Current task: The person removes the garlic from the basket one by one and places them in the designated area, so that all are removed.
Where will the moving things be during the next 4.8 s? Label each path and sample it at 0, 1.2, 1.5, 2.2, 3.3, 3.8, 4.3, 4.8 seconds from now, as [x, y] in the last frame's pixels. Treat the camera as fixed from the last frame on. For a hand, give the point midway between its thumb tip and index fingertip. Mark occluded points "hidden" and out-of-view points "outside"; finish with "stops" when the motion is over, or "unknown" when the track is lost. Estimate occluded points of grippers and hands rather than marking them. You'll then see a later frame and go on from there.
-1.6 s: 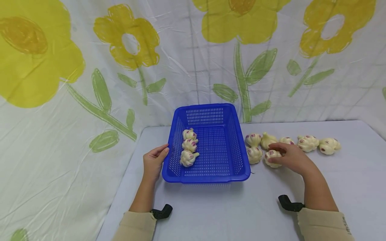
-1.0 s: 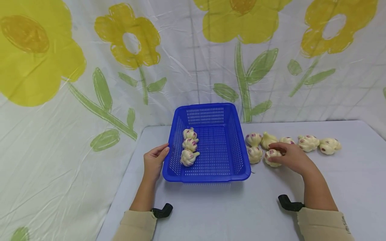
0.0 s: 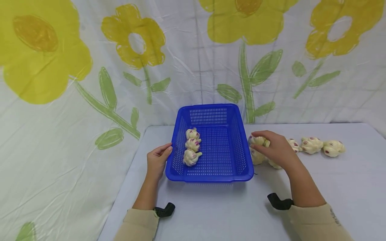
right hand: [250, 140] [186, 162] [186, 164] [187, 165] [188, 165] [190, 165] [190, 167] [191, 169]

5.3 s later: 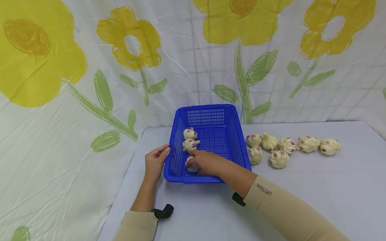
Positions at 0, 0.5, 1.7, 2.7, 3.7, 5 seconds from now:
white garlic bulb with purple streaks: [192, 165] [194, 167] [196, 163] [234, 141] [280, 138] [296, 155]
right hand: [190, 172] [187, 168] [192, 163] [232, 140] [278, 135] [291, 152]

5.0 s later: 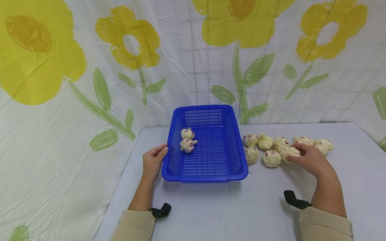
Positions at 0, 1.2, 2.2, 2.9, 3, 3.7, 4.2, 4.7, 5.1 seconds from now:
white garlic bulb with purple streaks: [291, 154] [286, 159] stops
right hand: [286, 151] [282, 156] [281, 153] [257, 136] [251, 134] [206, 135] [186, 133] [181, 136] [179, 143]

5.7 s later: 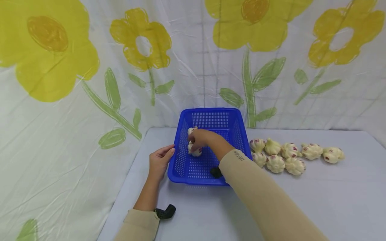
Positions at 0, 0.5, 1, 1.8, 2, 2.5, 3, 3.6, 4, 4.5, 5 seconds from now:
white garlic bulb with purple streaks: [195, 150] [196, 150] [197, 150] [199, 135] [212, 129] [255, 130] [287, 145] [310, 153] [312, 159] [318, 163] [317, 169]
right hand: [187, 146] [192, 151] [193, 153] [196, 137] [207, 130] [251, 127] [282, 141] [303, 150] [309, 156] [315, 160] [314, 165]

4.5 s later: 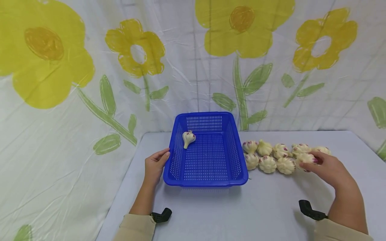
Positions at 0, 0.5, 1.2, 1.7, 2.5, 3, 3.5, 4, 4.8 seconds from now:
white garlic bulb with purple streaks: [306, 161] [305, 167] stops
right hand: [304, 159] [303, 164] [301, 165] [300, 166] [302, 165] [291, 141] [234, 115] [190, 119] [186, 136]

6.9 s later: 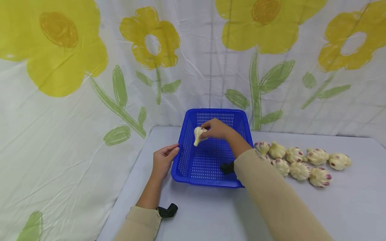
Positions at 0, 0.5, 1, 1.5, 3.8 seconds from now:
white garlic bulb with long stem: [201, 134] [210, 125] [248, 117] [316, 136] [351, 183]
right hand: [198, 133] [206, 123] [245, 115] [313, 133] [356, 179]

